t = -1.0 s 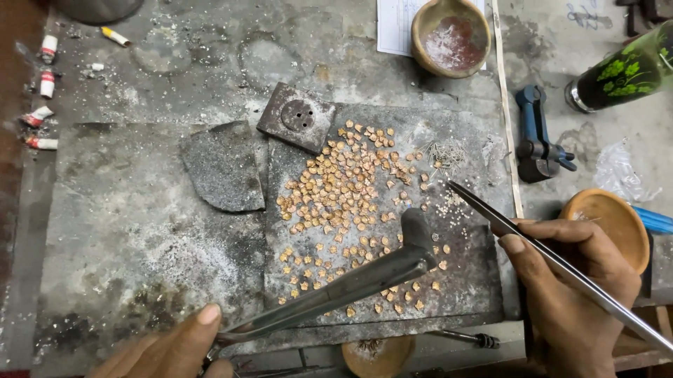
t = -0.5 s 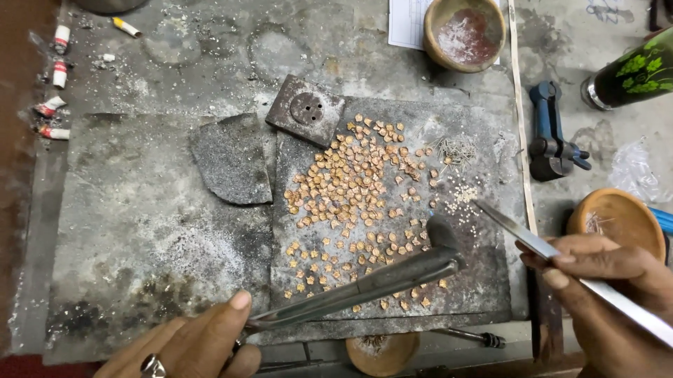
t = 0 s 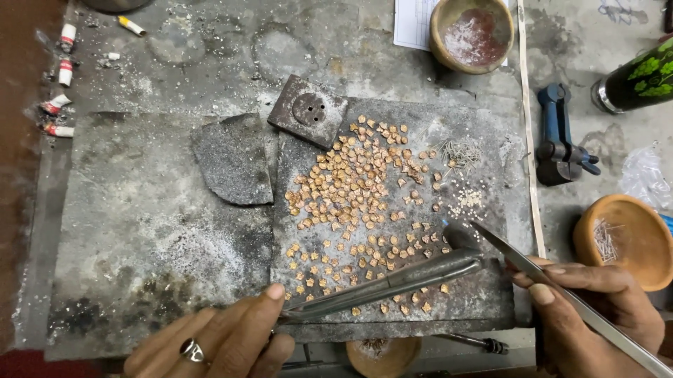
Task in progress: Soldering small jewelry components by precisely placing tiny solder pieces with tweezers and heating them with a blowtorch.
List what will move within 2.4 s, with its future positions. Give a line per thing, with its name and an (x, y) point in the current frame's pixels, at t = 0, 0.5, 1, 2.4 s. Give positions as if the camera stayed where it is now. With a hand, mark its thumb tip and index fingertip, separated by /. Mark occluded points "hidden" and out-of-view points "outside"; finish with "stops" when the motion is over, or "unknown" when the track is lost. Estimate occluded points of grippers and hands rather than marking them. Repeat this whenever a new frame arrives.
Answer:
metal blowtorch: (391, 283) (390, 278) (410, 264) (410, 264)
long steel tweezers: (573, 302) (573, 307) (570, 295) (564, 290)
left hand: (287, 332)/(277, 289) (276, 330)/(269, 287) (309, 316)/(301, 269) (313, 313)/(305, 273)
right hand: (533, 282)/(550, 281) (513, 275)/(535, 273) (513, 264)/(533, 258) (515, 266)/(535, 261)

